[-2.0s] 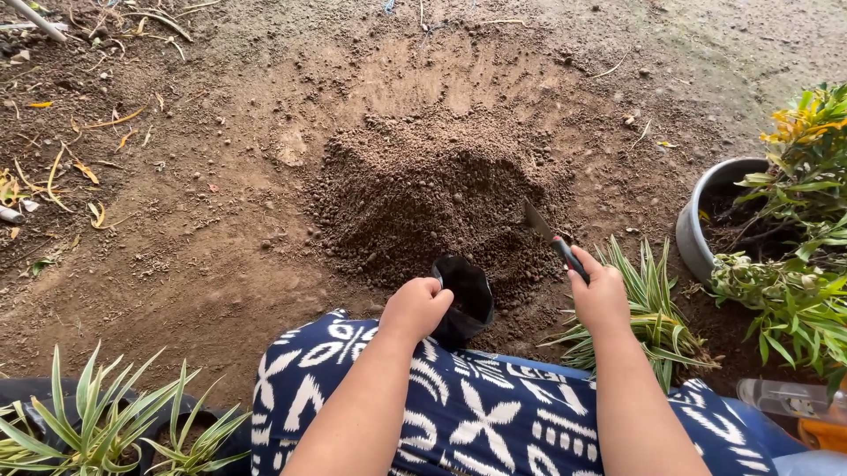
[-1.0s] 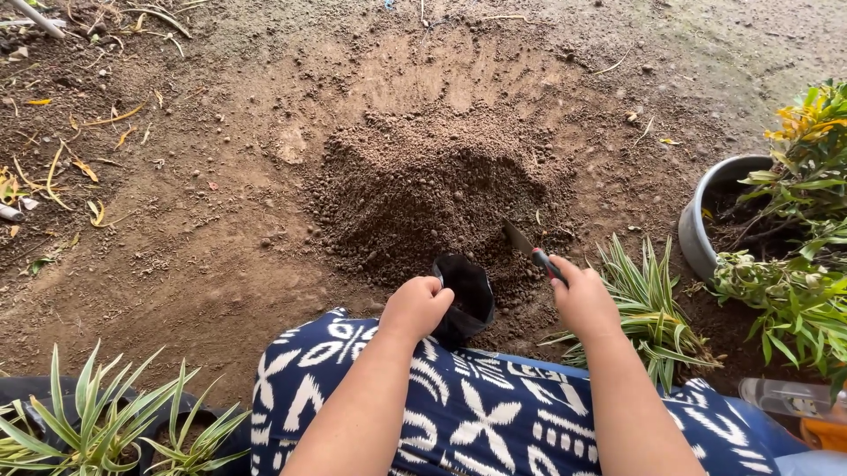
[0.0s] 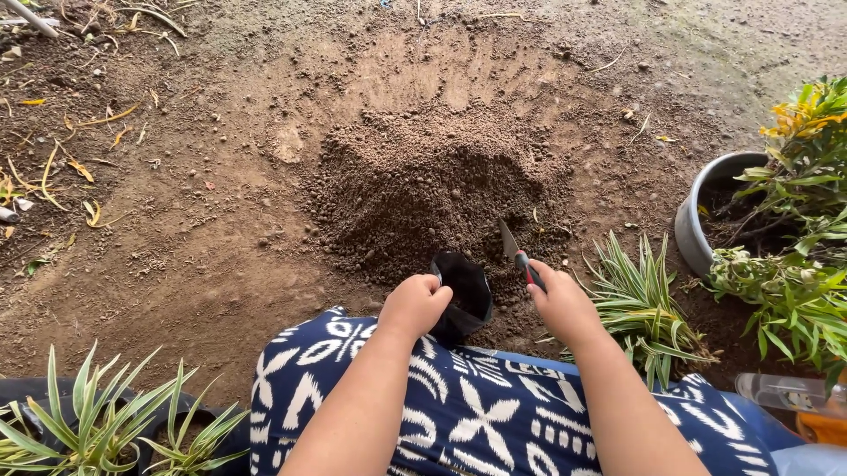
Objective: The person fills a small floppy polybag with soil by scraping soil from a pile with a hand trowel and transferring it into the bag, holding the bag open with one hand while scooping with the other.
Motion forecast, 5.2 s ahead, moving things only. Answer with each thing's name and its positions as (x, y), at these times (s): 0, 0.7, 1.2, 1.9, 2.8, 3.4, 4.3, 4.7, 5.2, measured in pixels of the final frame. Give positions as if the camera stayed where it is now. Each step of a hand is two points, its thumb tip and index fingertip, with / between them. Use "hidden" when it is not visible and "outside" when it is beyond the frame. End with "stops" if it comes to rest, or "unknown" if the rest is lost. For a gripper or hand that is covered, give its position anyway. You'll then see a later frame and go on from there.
metal trowel with red and black handle: (519, 258) (532, 267) (540, 245) (540, 269) (531, 265) (531, 267) (518, 252) (549, 262) (523, 266)
right hand: (530, 288)/(530, 264) (543, 286)/(544, 276) (546, 274)/(555, 255) (553, 288)/(554, 275) (538, 288)/(542, 273) (564, 304)/(563, 272) (529, 288)/(527, 259) (562, 282)/(565, 268) (527, 288)/(534, 270)

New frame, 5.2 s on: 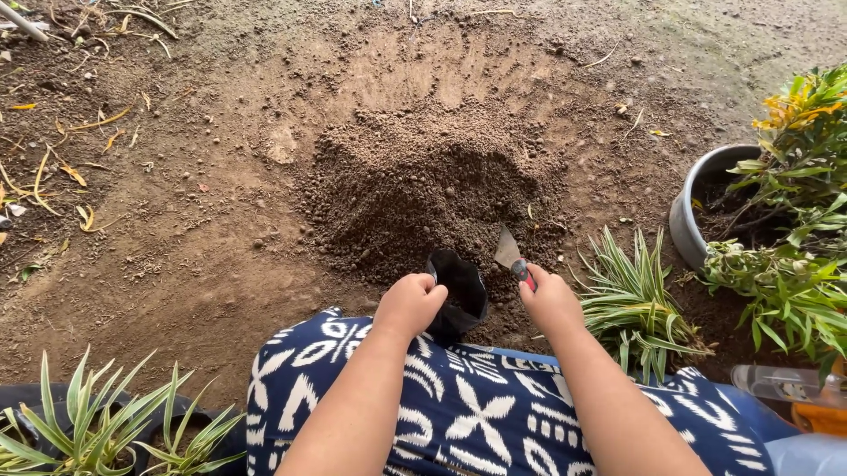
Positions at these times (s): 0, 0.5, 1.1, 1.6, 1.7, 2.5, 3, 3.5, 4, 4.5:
metal trowel with red and black handle: (517, 264) (529, 262) (508, 265) (506, 262) (511, 262) (534, 238) (512, 256) (520, 268) (530, 243) (521, 258)
right hand: (521, 286)/(528, 269) (539, 277)/(540, 265) (518, 281)/(520, 275) (519, 277)/(519, 269) (528, 277)/(526, 267) (553, 269)/(558, 242) (525, 275)/(524, 263) (530, 286)/(529, 274) (544, 273)/(548, 251) (536, 280)/(533, 264)

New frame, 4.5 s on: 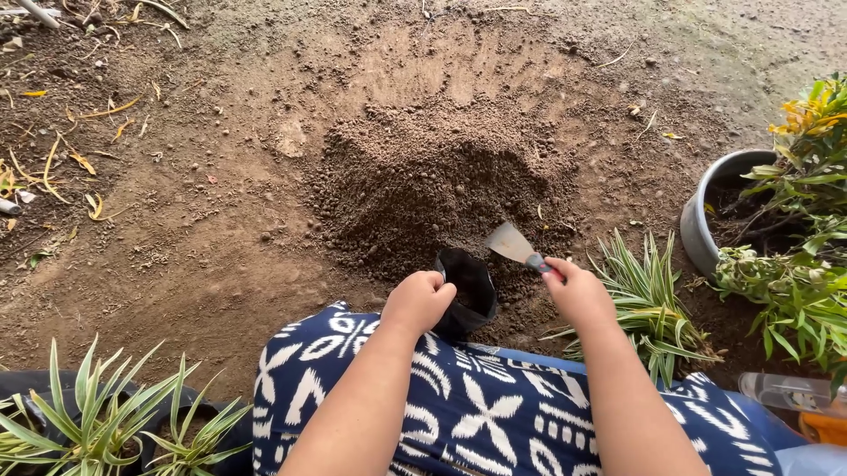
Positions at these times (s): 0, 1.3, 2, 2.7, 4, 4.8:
metal trowel with red and black handle: (529, 257) (536, 258) (544, 269) (542, 272) (506, 211) (525, 271)
right hand: (544, 279)/(542, 263) (571, 286)/(563, 259) (560, 287)/(556, 273) (559, 290)/(556, 279) (511, 235)/(515, 222) (535, 299)/(537, 275)

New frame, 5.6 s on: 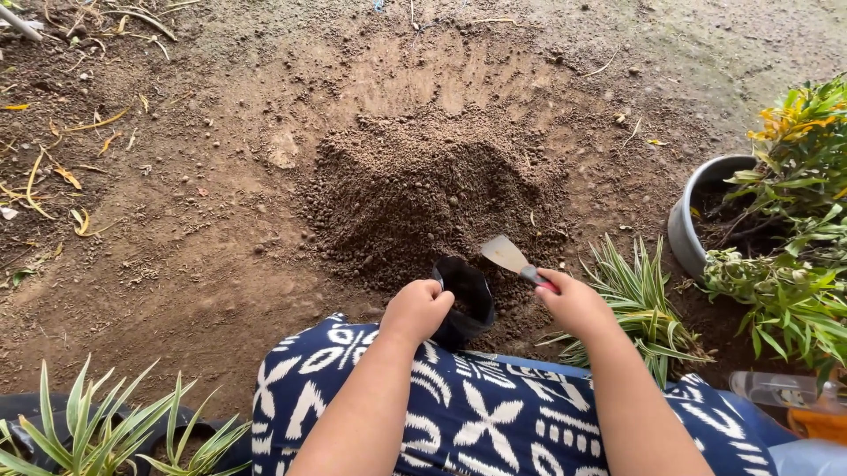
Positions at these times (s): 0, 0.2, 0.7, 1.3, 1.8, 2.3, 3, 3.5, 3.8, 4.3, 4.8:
metal trowel with red and black handle: (524, 268) (535, 276) (528, 269) (539, 264) (525, 261) (519, 272) (536, 267) (519, 209) (465, 186) (518, 260) (520, 268)
right hand: (535, 292)/(533, 274) (549, 299)/(546, 281) (542, 295)/(541, 274) (565, 301)/(564, 265) (532, 290)/(533, 266) (524, 297)/(525, 279) (559, 290)/(552, 271) (533, 238)/(532, 215) (476, 208)/(475, 193) (536, 275)/(530, 266) (528, 291)/(524, 275)

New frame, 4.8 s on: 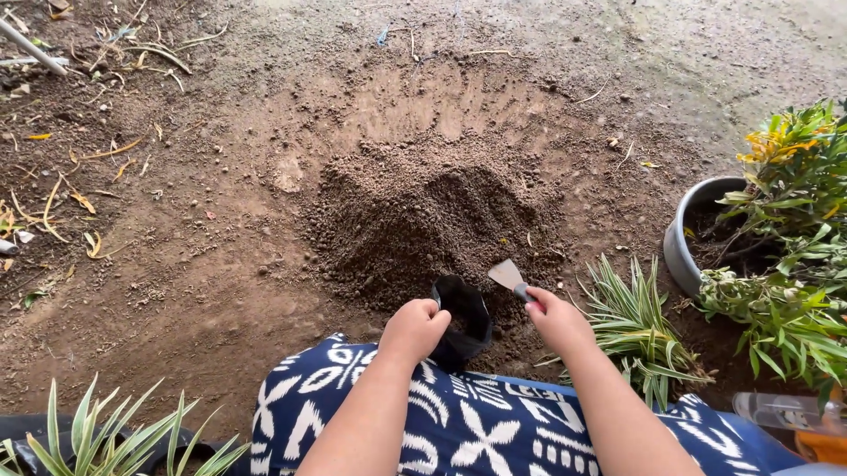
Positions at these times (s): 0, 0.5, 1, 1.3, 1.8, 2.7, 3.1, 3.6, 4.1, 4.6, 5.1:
metal trowel with red and black handle: (517, 286) (535, 285) (553, 267) (523, 290) (527, 290) (509, 207) (503, 269) (517, 291) (534, 289) (540, 265) (513, 276)
right hand: (525, 309)/(522, 293) (561, 314)/(552, 287) (564, 302)/(563, 274) (533, 311)/(530, 296) (545, 312)/(539, 296) (507, 228)/(518, 215) (510, 297)/(512, 277) (524, 319)/(525, 296) (547, 324)/(546, 295) (570, 305)/(559, 270) (523, 305)/(524, 283)

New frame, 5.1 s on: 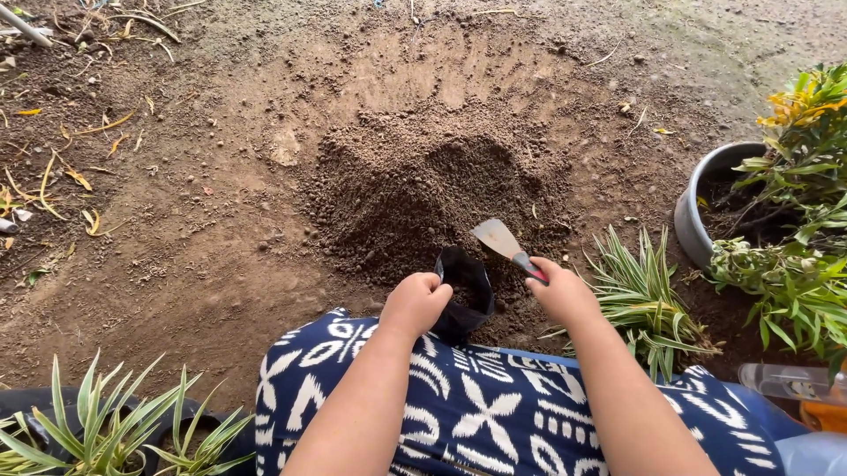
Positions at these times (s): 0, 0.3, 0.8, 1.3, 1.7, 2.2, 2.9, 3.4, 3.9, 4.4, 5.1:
metal trowel with red and black handle: (516, 255) (551, 269) (526, 267) (538, 261) (552, 229) (557, 259) (526, 268) (526, 263) (531, 249) (464, 220) (490, 219)
right hand: (526, 285)/(527, 263) (569, 294)/(568, 273) (530, 297)/(534, 276) (559, 300)/(557, 264) (553, 266)/(562, 240) (571, 292)/(569, 265) (543, 292)/(541, 277) (542, 290)/(539, 267) (553, 288)/(549, 251) (478, 240)/(475, 227) (497, 237)/(499, 228)

